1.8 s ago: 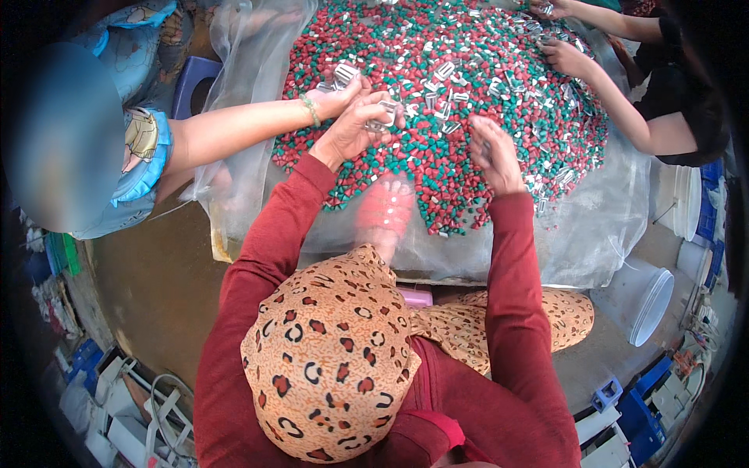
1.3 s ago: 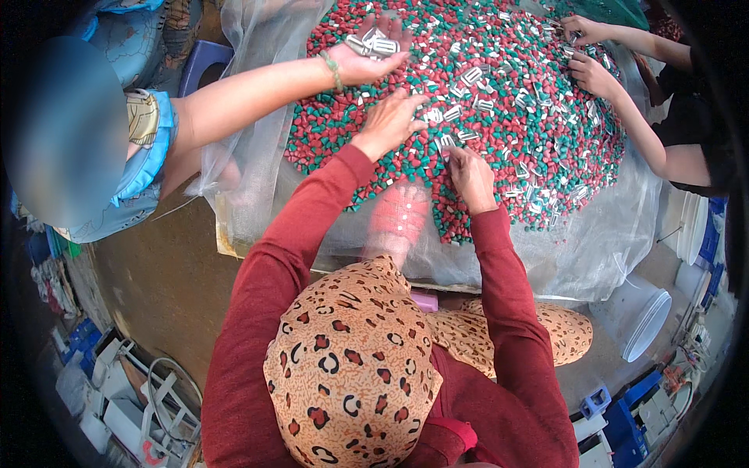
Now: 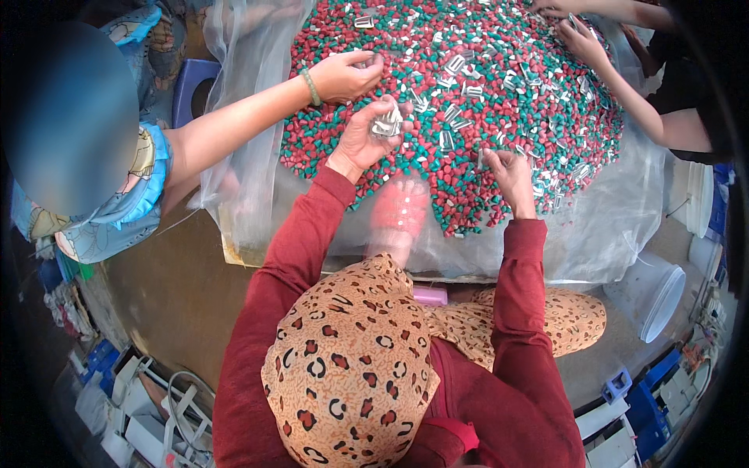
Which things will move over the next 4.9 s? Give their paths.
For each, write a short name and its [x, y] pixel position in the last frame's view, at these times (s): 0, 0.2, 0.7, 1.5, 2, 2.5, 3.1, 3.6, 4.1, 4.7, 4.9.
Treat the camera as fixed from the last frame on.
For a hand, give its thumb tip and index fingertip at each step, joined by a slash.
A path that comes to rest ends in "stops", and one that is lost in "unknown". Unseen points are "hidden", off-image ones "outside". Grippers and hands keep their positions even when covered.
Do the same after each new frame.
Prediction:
bunch of silver metal buckles: [387, 121] [390, 106] [378, 156] [480, 180] [466, 167] [485, 132] hidden hidden hidden hidden hidden
left hand: [389, 104]/[394, 102] [396, 95]/[403, 81] [387, 135]/[397, 146] [423, 98]/[429, 77] [444, 113]/[436, 100] [488, 129]/[502, 112] [399, 121]/[401, 113] [423, 118]/[432, 108] [432, 118]/[428, 107] [443, 144]/[437, 131] [448, 143]/[437, 133]
right hand: [484, 150]/[485, 160] [467, 145]/[465, 152] [408, 108]/[419, 104] [498, 155]/[483, 162] [481, 154]/[466, 142] [508, 114]/[493, 101] outside [543, 131]/[534, 112] [503, 180]/[504, 163] [508, 173]/[500, 165] [521, 188]/[509, 181]

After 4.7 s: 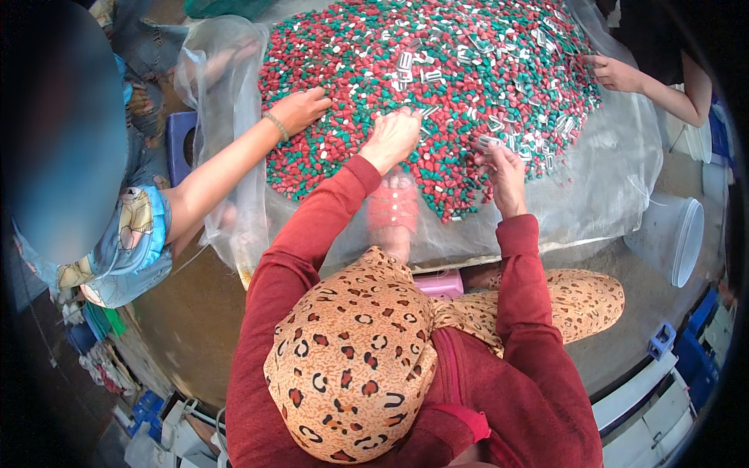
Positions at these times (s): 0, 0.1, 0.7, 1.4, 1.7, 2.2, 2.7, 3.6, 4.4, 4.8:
bunch of silver metal buckles: hidden hidden [393, 116] [424, 117] [354, 156] [404, 64] [342, 101] hidden [477, 158] [483, 163]
left hand: [421, 135]/[412, 124] [424, 133]/[412, 126] [387, 112]/[409, 96] [424, 118]/[419, 124] [357, 129]/[363, 130] [410, 75]/[400, 56] [338, 76]/[353, 78] [409, 111]/[399, 97] [478, 156]/[476, 153] [397, 84]/[400, 69]
right hand: [491, 147]/[482, 141] [507, 158]/[494, 155] [482, 164]/[472, 160] [504, 153]/[497, 142] [444, 112]/[440, 96] [431, 104]/[438, 92] [451, 91]/[447, 84] [469, 111]/[462, 124] [468, 140]/[450, 131] [495, 143]/[476, 134]

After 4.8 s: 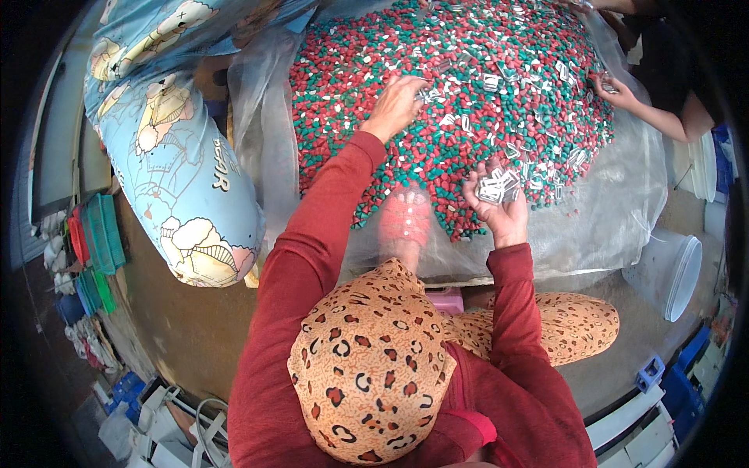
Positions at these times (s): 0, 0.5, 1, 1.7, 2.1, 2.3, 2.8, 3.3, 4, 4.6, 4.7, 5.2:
bunch of silver metal buckles: [497, 187] [504, 198] [477, 205] [492, 201] [479, 201] [477, 173] [523, 132] [477, 96] hidden hidden hidden hidden
left hand: [426, 102]/[430, 88] [392, 112]/[394, 101] [410, 129]/[414, 112] [415, 113]/[405, 101] [388, 110]/[399, 97] [477, 118]/[487, 121] [453, 128]/[460, 144] [429, 144]/[434, 149] [420, 117]/[425, 100] [418, 128]/[427, 112] [428, 125]/[435, 112] [413, 117]/[414, 115]
right hand: [511, 169]/[494, 158] [517, 176]/[492, 164] [495, 175]/[483, 190] [504, 182]/[495, 181] [497, 182]/[480, 172] [506, 160]/[484, 135] [551, 121]/[526, 104] [490, 83]/[478, 72] [548, 38]/[544, 32] [528, 201]/[528, 181] [525, 199]/[525, 180] [498, 194]/[492, 176]

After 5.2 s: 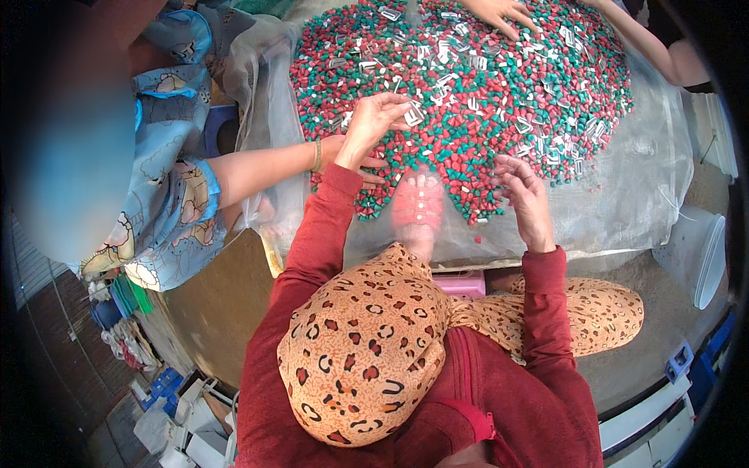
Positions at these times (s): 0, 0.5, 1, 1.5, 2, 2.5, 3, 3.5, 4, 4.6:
bunch of silver metal buckles: hidden hidden hidden hidden hidden [517, 151] [459, 175] [450, 193] [475, 174] [475, 190]
left hand: [407, 102]/[411, 100] [481, 217]/[494, 214] [461, 166]/[469, 168] [461, 107]/[470, 104] [423, 137]/[432, 130] [387, 132]/[380, 124] [354, 125]/[350, 120] [374, 140]/[366, 130] [455, 178]/[458, 162] [370, 139]/[362, 114]
right hand: [508, 176]/[500, 157] [573, 193]/[577, 182] [500, 151]/[504, 144] [580, 162]/[580, 161] [557, 154]/[561, 149] [523, 131]/[521, 154] [464, 149]/[443, 145] [444, 164]/[434, 170] [486, 138]/[455, 138] [484, 168]/[464, 158]

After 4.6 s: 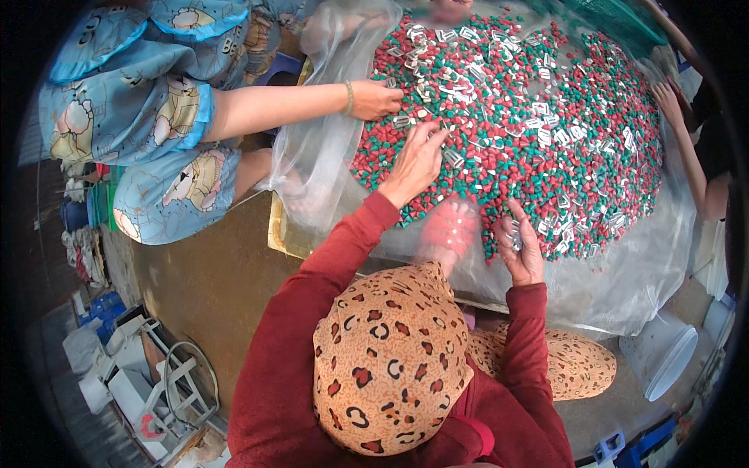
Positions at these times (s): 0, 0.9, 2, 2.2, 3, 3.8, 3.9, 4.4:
bunch of silver metal buckles: [513, 233] [529, 238] [507, 276] [533, 265] hidden hidden hidden [539, 241]
left hand: [434, 148]/[438, 123] [443, 116]/[440, 108] [536, 142]/[541, 129] [538, 140]/[539, 127] [550, 119]/[544, 114] [504, 127]/[511, 112] [507, 126]/[513, 114] [548, 190]/[544, 185]
right hand: [530, 218]/[511, 202] [537, 221]/[521, 196] [512, 252]/[498, 246] [548, 250]/[530, 239] [594, 168]/[585, 161] [541, 161]/[544, 161] [553, 162]/[551, 164] [563, 220]/[545, 208]

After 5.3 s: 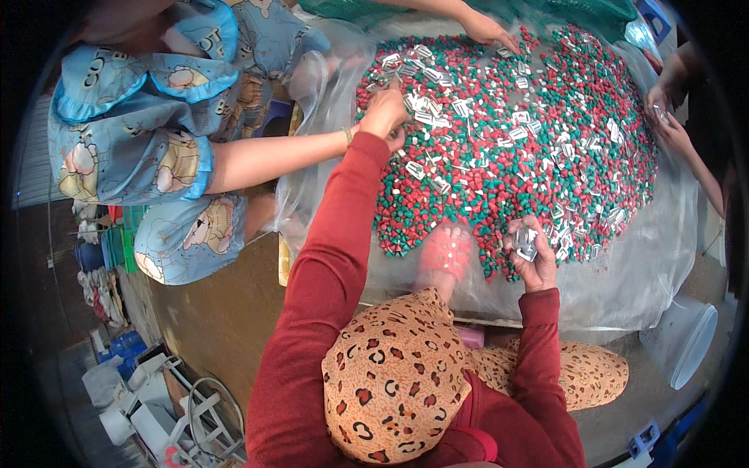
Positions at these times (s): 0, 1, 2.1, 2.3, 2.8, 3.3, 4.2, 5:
bunch of silver metal buckles: [524, 243] [519, 255] [538, 233] [547, 233] [499, 258] [522, 257] [543, 274] [529, 265]
left hand: [405, 118]/[399, 97] [464, 123]/[466, 112] [447, 176]/[443, 169] [405, 174]/[390, 143] [457, 169]/[479, 148] [458, 142]/[468, 122] [396, 138]/[393, 124] [436, 136]/[441, 121]
right hand: [539, 236]/[526, 221] [530, 238]/[517, 236] [550, 207]/[542, 217] [561, 211]/[551, 218] [519, 233]/[496, 223] [545, 235]/[520, 225] [559, 249]/[544, 261] [538, 243]/[525, 241]

